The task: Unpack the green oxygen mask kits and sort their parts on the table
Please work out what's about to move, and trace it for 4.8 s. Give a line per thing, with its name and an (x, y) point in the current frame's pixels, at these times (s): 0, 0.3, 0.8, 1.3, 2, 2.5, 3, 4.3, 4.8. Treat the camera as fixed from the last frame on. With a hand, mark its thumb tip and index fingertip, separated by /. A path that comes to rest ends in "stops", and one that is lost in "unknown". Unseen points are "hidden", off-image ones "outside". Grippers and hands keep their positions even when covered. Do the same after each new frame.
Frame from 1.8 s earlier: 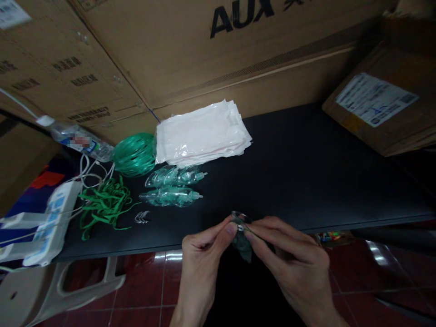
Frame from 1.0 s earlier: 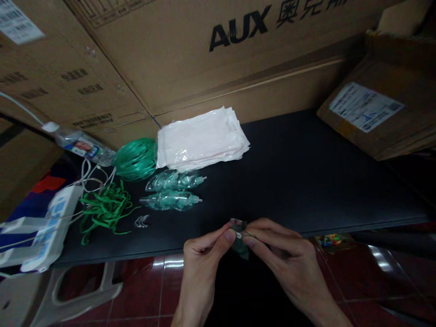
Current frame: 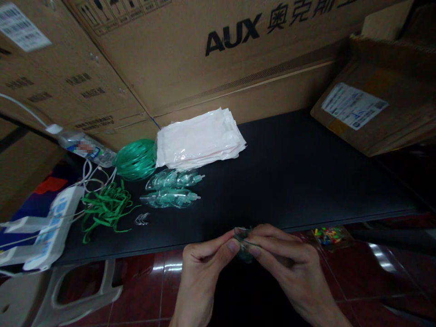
clear green oxygen mask: (243, 244) (241, 246) (241, 250) (239, 245) (240, 252) (232, 237) (239, 237) hidden hidden
left hand: (237, 241)/(236, 233) (234, 241)/(233, 232) (236, 243)/(233, 234) (233, 239)/(232, 231) (233, 243)/(234, 236) (231, 230)/(228, 225) (232, 224)/(232, 224) (116, 211)/(124, 207) outside
right hand: (246, 248)/(237, 243) (246, 248)/(240, 240) (249, 253)/(242, 247) (249, 253)/(239, 250) (241, 254)/(232, 253) (232, 243)/(231, 242) (233, 219)/(232, 228) unknown

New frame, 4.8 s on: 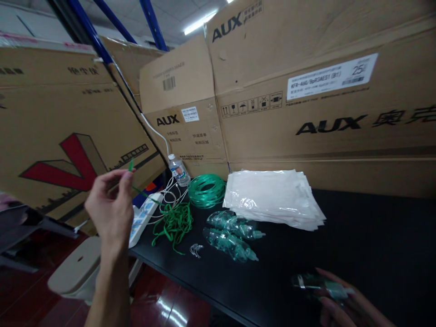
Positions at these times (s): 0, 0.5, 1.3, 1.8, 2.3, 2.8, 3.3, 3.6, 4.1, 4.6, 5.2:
clear green oxygen mask: hidden (336, 281) (375, 322) outside outside outside outside outside (355, 325) (340, 305) (334, 310)
green elastic strap: (141, 192) (189, 215) (268, 254) (273, 258) (275, 258) (276, 260) (275, 265) (276, 266) (274, 259) (274, 255) (273, 252)

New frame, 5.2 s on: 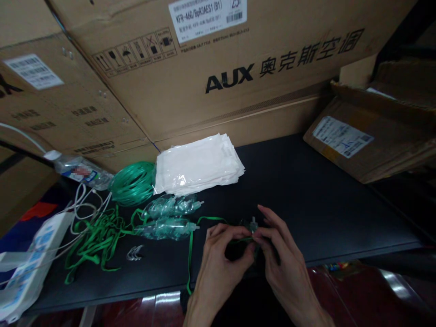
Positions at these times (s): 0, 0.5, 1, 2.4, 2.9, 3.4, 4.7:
clear green oxygen mask: (249, 239) (248, 233) (244, 228) (250, 219) (253, 222) (260, 224) (260, 218)
green elastic strap: (204, 219) (203, 225) (206, 228) (206, 228) (212, 235) (258, 229) (236, 222)
left hand: (246, 246)/(252, 238) (245, 241)/(248, 231) (207, 244)/(212, 243) (187, 310)/(210, 292) unknown
right hand: (262, 237)/(253, 236) (269, 237)/(267, 224) (251, 229)/(248, 221) (259, 222)/(251, 210) (268, 221)/(255, 204) (268, 230)/(256, 208) (261, 231)/(254, 220)

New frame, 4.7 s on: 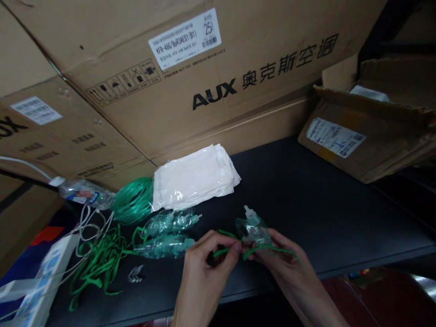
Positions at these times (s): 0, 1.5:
clear green oxygen mask: (253, 233) (243, 255)
green elastic strap: (230, 238) (224, 215)
left hand: (236, 244)/(240, 252) (233, 254)/(241, 245)
right hand: (255, 248)/(249, 235) (251, 258)/(244, 252)

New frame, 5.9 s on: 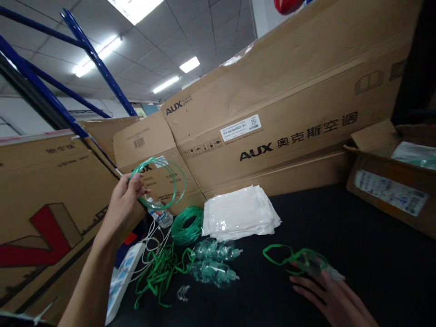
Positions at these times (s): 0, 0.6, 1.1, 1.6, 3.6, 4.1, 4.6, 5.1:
clear green oxygen mask: hidden (416, 313) outside outside hidden outside outside outside
green elastic strap: hidden (351, 297) (368, 318) outside hidden outside outside (338, 311)
coiled green oxygen tube: (161, 183) (283, 279) (283, 282) (282, 274) stops
left hand: (141, 174)/(144, 181) (306, 326)/(310, 309) outside/(323, 326) outside outside outside outside outside

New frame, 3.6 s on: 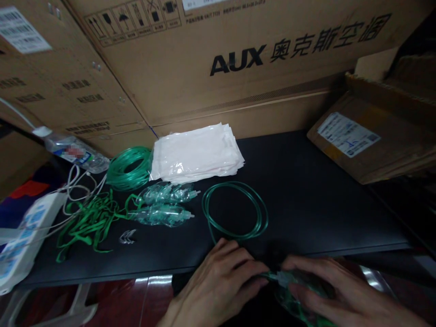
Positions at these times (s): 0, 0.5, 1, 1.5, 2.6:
clear green oxygen mask: hidden (297, 306) (299, 294) (298, 253) (255, 213)
green elastic strap: hidden outside (294, 279) (286, 238) (251, 228)
coiled green oxygen tube: (235, 213) (236, 213) (235, 213) (235, 214) (230, 227)
left hand: (264, 282)/(267, 273) (267, 286)/(267, 279) (263, 279)/(261, 277) (269, 274)/(271, 261) (234, 270)/(245, 260)

